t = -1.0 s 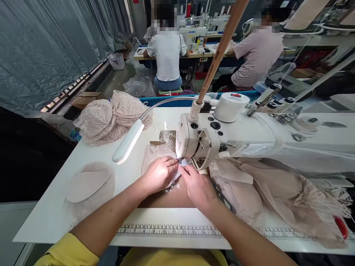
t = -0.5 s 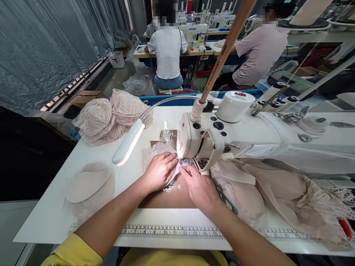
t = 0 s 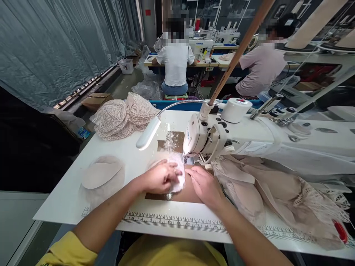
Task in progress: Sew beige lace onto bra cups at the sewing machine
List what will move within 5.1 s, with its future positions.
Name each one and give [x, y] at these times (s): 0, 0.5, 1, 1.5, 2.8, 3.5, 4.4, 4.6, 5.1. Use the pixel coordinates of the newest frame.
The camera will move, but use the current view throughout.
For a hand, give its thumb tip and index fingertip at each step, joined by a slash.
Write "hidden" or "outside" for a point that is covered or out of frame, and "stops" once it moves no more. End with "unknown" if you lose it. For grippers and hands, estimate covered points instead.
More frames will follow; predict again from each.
beige lace bra cup: [168, 170] [174, 196] [175, 197] [171, 186] [166, 175] [164, 174] [164, 164] [165, 160] [163, 151]
left hand: [168, 184]/[180, 186] [179, 179]/[184, 176] [182, 178]/[186, 169] [176, 173]/[186, 165] [177, 186]/[185, 185] [181, 187]/[189, 184] [178, 175]/[185, 171] [179, 171]/[186, 169] [176, 161]/[186, 161]
right hand: [195, 176]/[185, 170] [194, 180]/[189, 183] [195, 176]/[188, 174] [195, 175]/[186, 171] [202, 198]/[187, 188] [202, 191]/[188, 184] [199, 183]/[189, 180] [195, 176]/[186, 171] [194, 174]/[184, 165]

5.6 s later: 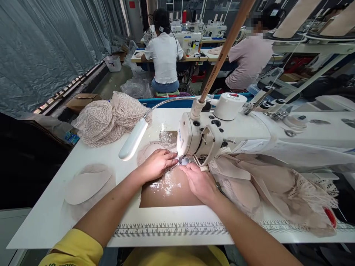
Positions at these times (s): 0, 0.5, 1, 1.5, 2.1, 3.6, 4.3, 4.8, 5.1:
beige lace bra cup: [156, 154] [164, 177] [165, 180] [164, 170] [163, 162] [162, 158] stops
left hand: [169, 164]/[180, 162] [169, 169]/[165, 171] [175, 177]/[180, 170] [174, 173]/[180, 167] [176, 172]/[181, 166] [179, 179]/[183, 167] [176, 178]/[181, 172] [176, 178]/[181, 172] [178, 177]/[181, 168]

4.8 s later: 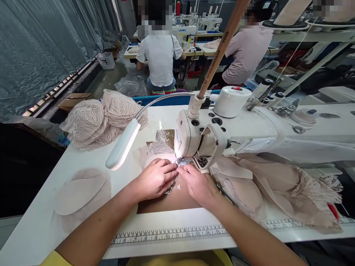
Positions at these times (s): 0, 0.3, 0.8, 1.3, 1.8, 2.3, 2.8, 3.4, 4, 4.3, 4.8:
beige lace bra cup: [160, 158] [160, 158] [158, 158] [158, 158] [158, 159] [156, 160] [155, 159] [155, 158] [154, 154] [152, 149] [141, 151]
left hand: [175, 180]/[180, 174] [176, 180]/[180, 170] [175, 180]/[177, 173] [175, 176]/[176, 174] [173, 181]/[174, 179] [176, 179]/[178, 175] [175, 177]/[179, 173] [175, 183]/[179, 178] [172, 169]/[177, 162] [168, 161]/[171, 156] [155, 160]/[154, 146]
right hand: [186, 175]/[177, 168] [187, 174]/[179, 167] [190, 180]/[178, 177] [191, 180]/[179, 177] [188, 176]/[181, 167] [182, 176]/[178, 179] [188, 177]/[178, 171] [189, 178]/[179, 172] [190, 175]/[179, 166] [190, 174]/[179, 167] [188, 174]/[180, 169]

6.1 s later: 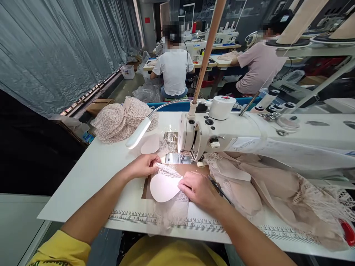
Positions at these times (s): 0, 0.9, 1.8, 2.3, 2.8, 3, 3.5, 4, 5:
beige lace bra cup: [168, 192] [169, 188] [168, 183] [166, 179] [163, 175] [162, 174] [163, 172] [163, 168] [165, 160]
left hand: [160, 170]/[160, 166] [170, 156]/[172, 160] [176, 172]/[181, 161] [178, 178]/[182, 172] [175, 172]/[179, 167] [175, 171]/[182, 167] stops
right hand: [181, 183]/[187, 193] [184, 177]/[181, 173] [185, 173]/[182, 166] [191, 171]/[182, 169] [190, 170]/[180, 166] [192, 169]/[182, 166] [190, 170]/[181, 164] [190, 170]/[181, 163] [189, 174]/[180, 170]

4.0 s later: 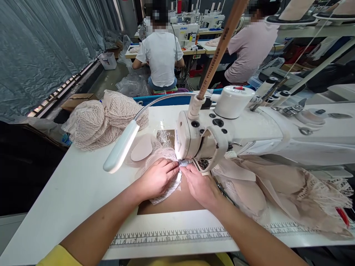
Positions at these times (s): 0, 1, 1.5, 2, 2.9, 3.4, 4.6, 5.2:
beige lace bra cup: [159, 174] [161, 165] [162, 164] [161, 163] [162, 162] [162, 162] [162, 159] [158, 154]
left hand: [172, 177]/[182, 169] [174, 180]/[180, 172] [173, 178]/[181, 172] [175, 180]/[176, 177] [173, 187]/[178, 184] [172, 189]/[178, 188] [174, 176]/[181, 171] [171, 171]/[179, 163]
right hand: [190, 173]/[179, 166] [189, 179]/[178, 174] [190, 176]/[179, 168] [191, 181]/[179, 178] [191, 188]/[180, 189] [192, 186]/[179, 186] [193, 181]/[181, 178] [193, 177]/[179, 168]

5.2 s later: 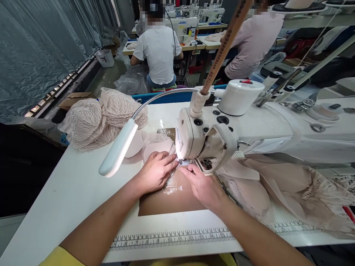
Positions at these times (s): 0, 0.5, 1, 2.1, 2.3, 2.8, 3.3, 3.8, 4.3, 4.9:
beige lace bra cup: [158, 154] [158, 171] [160, 176] [160, 169] [159, 168] [155, 158] [151, 157] [165, 207] [166, 207] [163, 218]
dark thread snips: [227, 192] [227, 192] [227, 192] [227, 192] [227, 192] [227, 192] [227, 192] [214, 185] [218, 191] [183, 190]
left hand: [172, 171]/[180, 162] [171, 178]/[169, 172] [178, 182]/[183, 174] [177, 178]/[183, 169] [176, 177]/[182, 168] [170, 167]/[177, 161] [172, 169]/[173, 156] [174, 240]/[188, 234] [164, 190]/[166, 177] [167, 193]/[171, 191]
right hand: [194, 176]/[180, 167] [194, 174]/[184, 167] [195, 175]/[184, 168] [193, 185]/[184, 184] [193, 184]/[184, 182] [188, 177]/[178, 168] [187, 178]/[178, 169] [229, 194]/[214, 180] [224, 192]/[215, 187] [178, 188]/[170, 181]

